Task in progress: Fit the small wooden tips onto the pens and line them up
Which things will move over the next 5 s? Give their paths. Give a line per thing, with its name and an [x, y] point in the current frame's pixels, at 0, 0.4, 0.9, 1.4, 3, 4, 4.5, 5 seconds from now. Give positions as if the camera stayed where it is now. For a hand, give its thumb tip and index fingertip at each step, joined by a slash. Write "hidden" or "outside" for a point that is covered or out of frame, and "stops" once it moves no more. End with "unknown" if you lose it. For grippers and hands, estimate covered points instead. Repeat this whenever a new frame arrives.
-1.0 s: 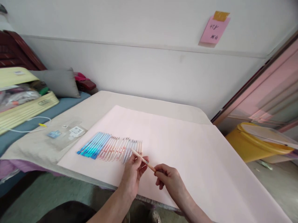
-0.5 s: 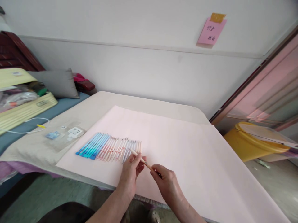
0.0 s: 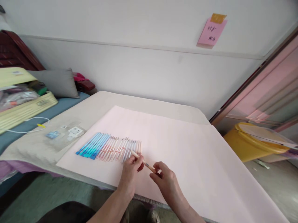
left hand: [144, 156]/[145, 158] [144, 156]/[145, 159] [145, 158]/[145, 159] [148, 161]/[147, 159] [144, 159]/[142, 158] [146, 159]/[145, 154] [145, 157]/[145, 155] [137, 155]/[135, 154]
right hand: [153, 172]/[153, 171] [153, 171]/[155, 174] [152, 170]/[153, 177] [152, 169]/[153, 177] [152, 166]/[152, 177] [157, 162]/[152, 171] [155, 165]/[151, 170] [149, 177]/[149, 178]

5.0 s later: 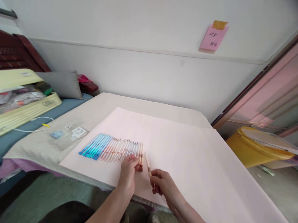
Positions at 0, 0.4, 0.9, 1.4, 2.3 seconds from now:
cream pen with wooden-brown end: [149, 169] [144, 157] stops
left hand: [140, 157]/[137, 156] [141, 159]/[140, 158] [152, 190]/[153, 189] [152, 185]/[153, 181] [152, 191]/[151, 179]
right hand: [151, 179]/[151, 180] [150, 166]/[148, 162] [162, 183]/[156, 180] [160, 185]/[157, 182] [152, 177]/[150, 165]

